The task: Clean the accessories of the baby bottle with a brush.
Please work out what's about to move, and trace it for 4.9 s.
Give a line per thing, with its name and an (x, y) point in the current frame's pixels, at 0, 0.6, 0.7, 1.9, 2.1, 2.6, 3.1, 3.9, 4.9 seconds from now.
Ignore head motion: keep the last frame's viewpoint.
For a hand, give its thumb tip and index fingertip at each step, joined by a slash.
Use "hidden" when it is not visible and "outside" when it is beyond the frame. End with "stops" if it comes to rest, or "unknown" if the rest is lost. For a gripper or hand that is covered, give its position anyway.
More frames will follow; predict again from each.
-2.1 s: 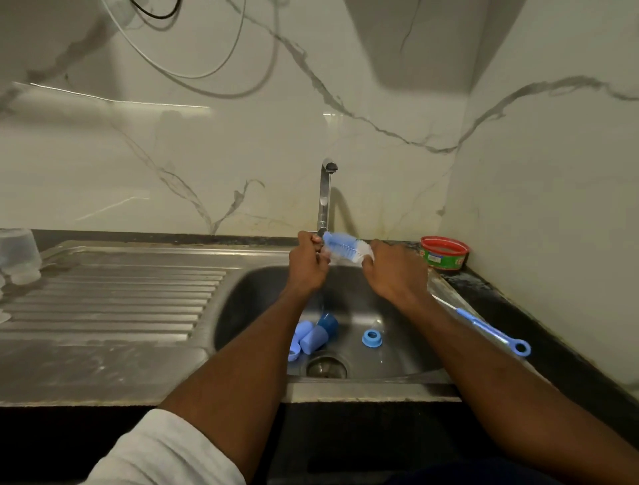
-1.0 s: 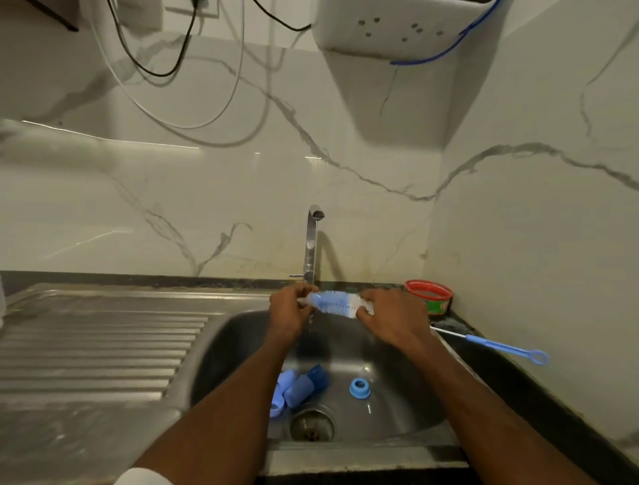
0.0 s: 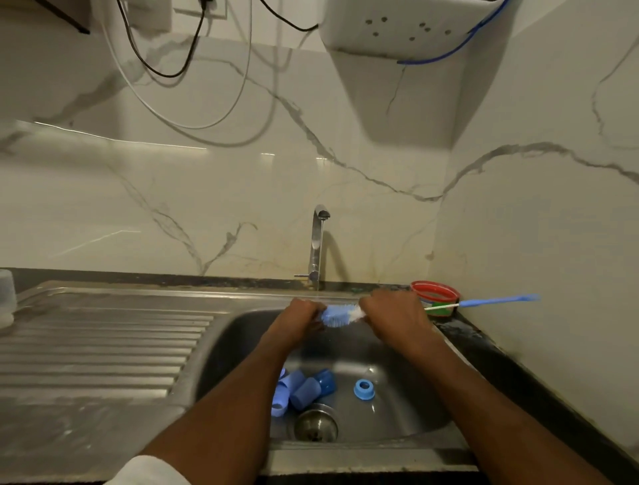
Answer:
blue and white bottle brush: (341, 316) (338, 317) (328, 318) (343, 323) (337, 324) (340, 326) (344, 322) (357, 313) (361, 307)
left hand: (326, 322)/(326, 311) (320, 321)/(320, 310) (316, 321)/(314, 311) (326, 322)/(324, 311) (318, 326)/(318, 315) (323, 323)/(320, 314) (321, 320)/(325, 309) (313, 315)/(312, 308) (322, 312)/(317, 306)
right hand: (370, 317)/(367, 302) (354, 328)/(349, 298) (349, 320)/(343, 305) (354, 323)/(363, 321) (351, 325)/(354, 311) (343, 337)/(354, 314) (360, 322)/(365, 337) (364, 327)/(376, 328) (371, 326)/(376, 318)

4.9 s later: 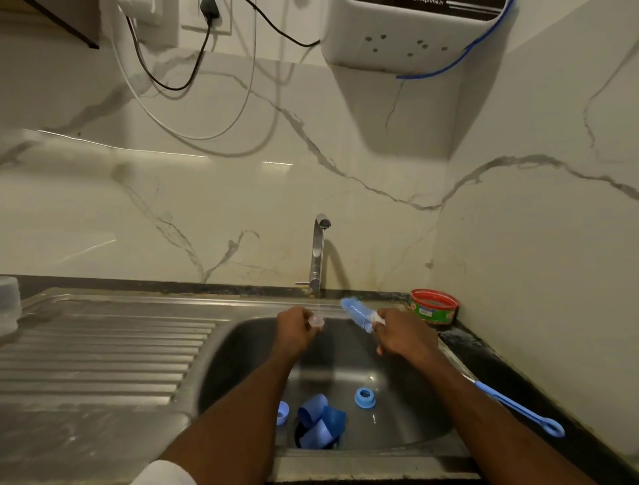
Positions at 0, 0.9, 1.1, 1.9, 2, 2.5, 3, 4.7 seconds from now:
blue and white bottle brush: (361, 315) (339, 335) (336, 304) (131, 306) (78, 320) (56, 325) (79, 318) (365, 324)
clear silicone bottle nipple: (316, 321) (312, 332) (305, 301) (97, 322) (41, 323) outside hidden hidden
left hand: (323, 319)/(318, 314) (312, 334)/(308, 323) (307, 311)/(302, 298) (103, 331)/(100, 309) (51, 329)/(46, 309) (2, 340)/(6, 319) (50, 323)/(50, 303) (363, 366)/(367, 361)
right hand: (372, 334)/(376, 326) (357, 339)/(357, 336) (346, 317)/(353, 321) (162, 324)/(168, 300) (110, 332)/(120, 318) (78, 340)/(100, 313) (111, 330)/(125, 305) (379, 334)/(385, 327)

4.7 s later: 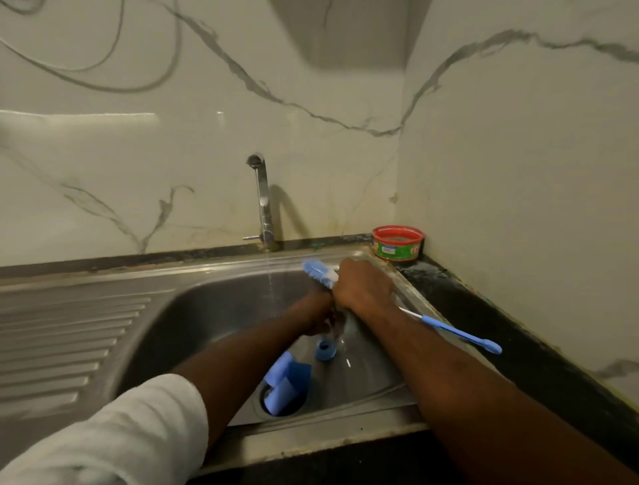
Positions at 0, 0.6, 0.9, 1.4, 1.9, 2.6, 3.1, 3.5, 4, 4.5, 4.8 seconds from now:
blue and white bottle brush: (321, 273) (306, 274) (304, 277) (305, 278) (300, 281) (304, 271) (303, 270) (296, 269) (279, 265) (283, 256) (283, 261)
clear silicone bottle nipple: (336, 324) (264, 299) (273, 293) (259, 281) (268, 288) (267, 274) (268, 279) (267, 289) (261, 277) (264, 266) (262, 270)
left hand: (329, 316)/(333, 310) (262, 302)/(261, 296) (274, 295)/(267, 287) (257, 279)/(260, 274) (272, 290)/(261, 284) (270, 276)/(264, 270) (273, 281)/(267, 274) (269, 290)/(260, 288) (272, 276)/(260, 272) (283, 272)/(257, 256) (274, 276)/(249, 260)
right hand: (337, 281)/(343, 273) (322, 283)/(327, 276) (316, 287)/(322, 278) (322, 286)/(326, 278) (317, 289)/(320, 276) (321, 280)/(324, 272) (320, 280)/(323, 272) (314, 282)/(316, 269) (290, 270)/(303, 254) (300, 283)/(284, 247) (298, 295)/(285, 259)

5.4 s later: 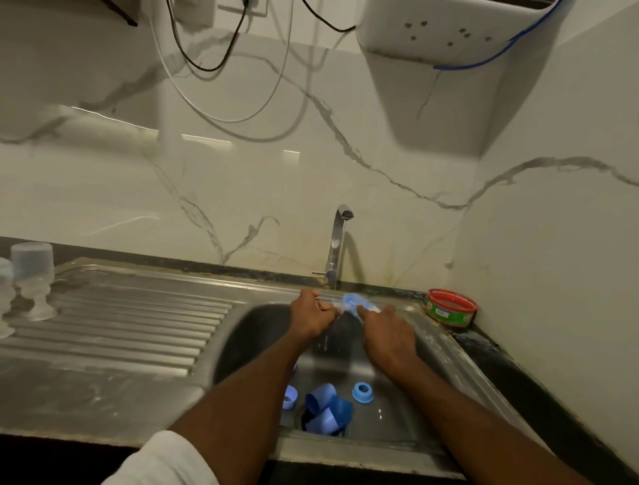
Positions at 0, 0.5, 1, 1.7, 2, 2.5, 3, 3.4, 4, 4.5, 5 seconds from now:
blue and white bottle brush: (359, 305) (363, 303) (357, 300) (348, 299) (355, 287) (354, 301) (355, 293) (356, 298) (347, 302) (352, 309) (351, 330)
clear silicone bottle nipple: (334, 307) (337, 308) (335, 306) (333, 308) (327, 293) (338, 302) (340, 297) (336, 304) (327, 297) (334, 300) (337, 298)
left hand: (335, 310)/(319, 295) (335, 312)/(321, 298) (334, 309)/(320, 293) (337, 308)/(313, 297) (328, 297)/(307, 292) (345, 302)/(329, 297) (337, 299)/(322, 293) (337, 307)/(327, 299) (334, 307)/(326, 296) (341, 309)/(336, 300) (336, 302)/(336, 297)
right hand: (362, 334)/(361, 302) (364, 330)/(365, 298) (360, 329)/(360, 296) (351, 331)/(351, 293) (358, 288)/(358, 294) (360, 309)/(361, 303) (363, 306)/(365, 296) (367, 306)/(368, 293) (354, 306)/(358, 299) (359, 319)/(361, 305) (360, 332)/(360, 322)

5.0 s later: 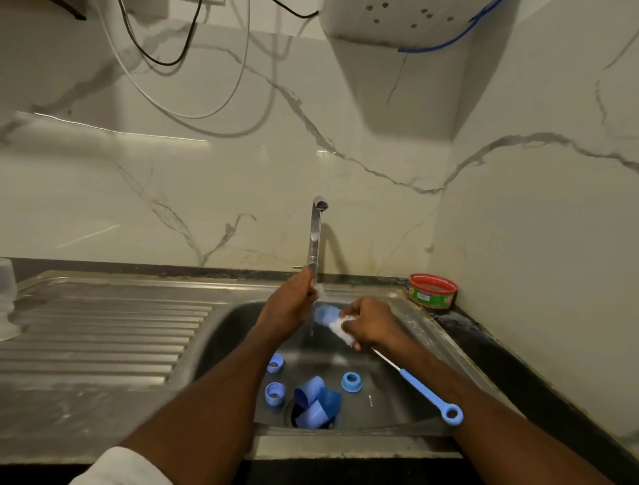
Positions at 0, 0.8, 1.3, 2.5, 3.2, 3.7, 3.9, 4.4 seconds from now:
blue and white bottle brush: (333, 321) (335, 282) (341, 280) (341, 279) (329, 312) (352, 229) (351, 225) (339, 310)
clear silicone bottle nipple: (318, 291) (319, 290) (327, 289) (313, 289) (313, 313) (312, 316) (310, 316) (306, 301)
left hand: (317, 295)/(316, 290) (321, 287)/(314, 284) (331, 288)/(333, 288) (320, 291)/(311, 292) (313, 315)/(307, 303) (310, 323)/(310, 305) (308, 322)/(304, 308) (306, 310)/(305, 300)
right hand: (342, 322)/(343, 312) (343, 291)/(345, 281) (346, 288)/(348, 281) (349, 288)/(351, 287) (337, 317)/(340, 318) (358, 258)/(364, 239) (368, 264)/(363, 234) (356, 316)/(359, 292)

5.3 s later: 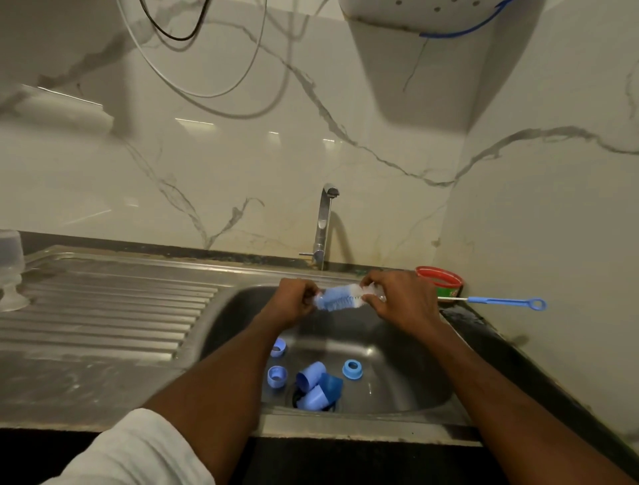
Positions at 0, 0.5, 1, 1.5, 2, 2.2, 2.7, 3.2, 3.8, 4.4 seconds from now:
blue and white bottle brush: (343, 297) (340, 297) (333, 297) (332, 319) (341, 301) (324, 305) (331, 309) (345, 300) (347, 302) (344, 305)
clear silicone bottle nipple: (316, 299) (309, 288) hidden hidden hidden hidden hidden hidden hidden (322, 300)
left hand: (317, 306)/(317, 293) (319, 291)/(322, 278) (320, 297)/(318, 287) (318, 321)/(319, 316) (319, 311)/(322, 298) (311, 312)/(312, 301) (315, 310)/(314, 298) (326, 305)/(328, 294) (332, 300)/(332, 290) (328, 303)/(326, 293)
right hand: (363, 292)/(364, 276) (360, 298)/(366, 302) (356, 307)/(363, 305) (355, 321)/(352, 309) (347, 312)/(355, 282) (347, 313)/(354, 304) (352, 317)/(346, 292) (351, 312)/(360, 282) (357, 305)/(367, 294) (358, 298)/(362, 319)

